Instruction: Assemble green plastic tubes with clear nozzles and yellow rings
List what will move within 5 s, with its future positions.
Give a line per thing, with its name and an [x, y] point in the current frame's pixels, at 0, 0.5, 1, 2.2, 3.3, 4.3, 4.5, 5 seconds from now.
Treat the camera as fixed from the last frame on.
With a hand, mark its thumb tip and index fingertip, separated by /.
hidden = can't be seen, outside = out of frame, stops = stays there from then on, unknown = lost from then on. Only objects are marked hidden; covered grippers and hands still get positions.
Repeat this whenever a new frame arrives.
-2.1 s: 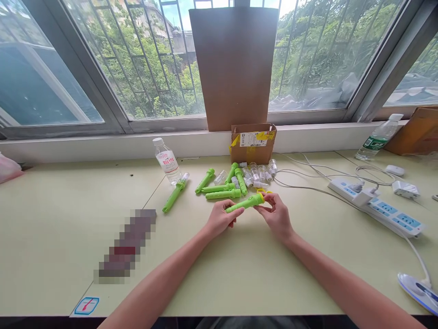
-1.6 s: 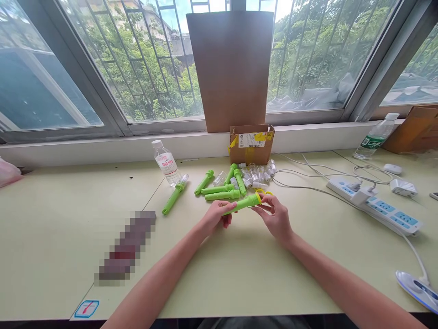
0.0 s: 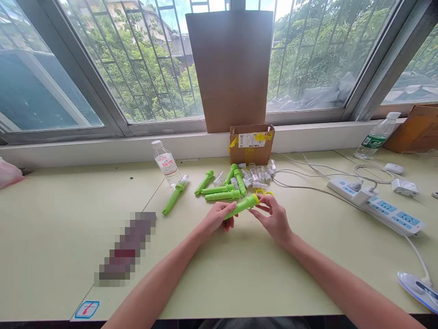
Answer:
left hand: [237, 202]/[238, 218] [237, 203]/[238, 221] [244, 211]/[240, 214] unknown

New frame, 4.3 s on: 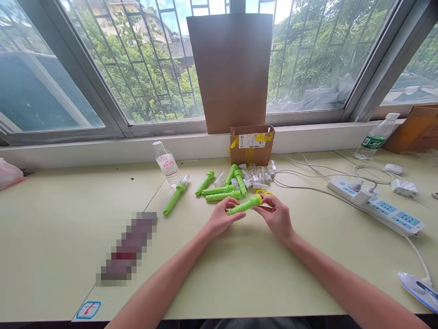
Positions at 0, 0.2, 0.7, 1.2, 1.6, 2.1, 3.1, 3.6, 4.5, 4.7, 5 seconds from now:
left hand: [245, 211]/[240, 208] [244, 212]/[238, 210] [243, 209]/[237, 211] [243, 208]/[240, 213] [241, 206]/[238, 219] [247, 213]/[239, 215] [246, 213]/[239, 214] [244, 209]/[241, 221] [244, 210]/[241, 225] [244, 210]/[244, 222] [246, 211]/[244, 218]

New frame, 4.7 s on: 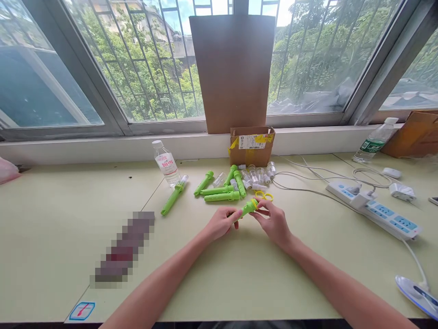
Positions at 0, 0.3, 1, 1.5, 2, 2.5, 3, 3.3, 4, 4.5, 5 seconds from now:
left hand: [243, 211]/[242, 224] [244, 212]/[242, 219] [244, 211]/[242, 220] [248, 219]/[241, 215] [245, 212]/[241, 215] [248, 218]/[241, 213] [247, 215]/[242, 214] [245, 212]/[242, 217] [241, 209]/[243, 219] [244, 212]/[241, 216] [244, 211]/[242, 220]

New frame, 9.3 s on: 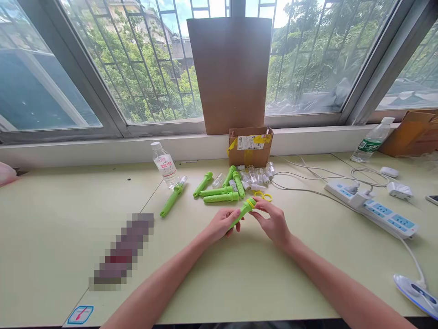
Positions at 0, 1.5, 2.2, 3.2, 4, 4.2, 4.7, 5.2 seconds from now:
left hand: [241, 211]/[244, 223] [247, 218]/[240, 216] [249, 220]/[241, 216] [246, 215]/[244, 218] [247, 217]/[242, 218] [246, 215]/[245, 219] [248, 219]/[241, 216] [246, 215]/[243, 219]

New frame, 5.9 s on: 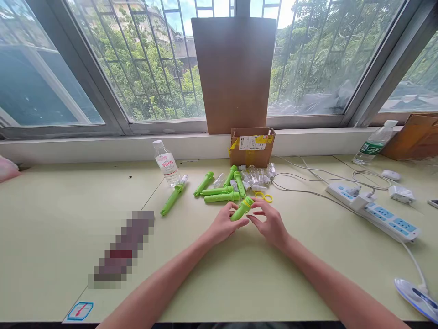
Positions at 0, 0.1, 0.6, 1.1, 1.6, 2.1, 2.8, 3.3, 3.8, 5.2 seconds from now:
left hand: [248, 218]/[240, 215] [248, 219]/[240, 215] [247, 215]/[242, 216] [245, 214]/[243, 214] [244, 211]/[243, 215] [247, 215]/[241, 215] [239, 205]/[245, 215] stops
right hand: [250, 215]/[250, 208] [250, 215]/[250, 208] [250, 216]/[250, 208] [251, 215]/[250, 207] [252, 215]/[250, 207] [251, 215]/[249, 207] [254, 213]/[252, 204] [252, 215]/[250, 205] [251, 216]/[249, 203] [262, 201]/[260, 191]

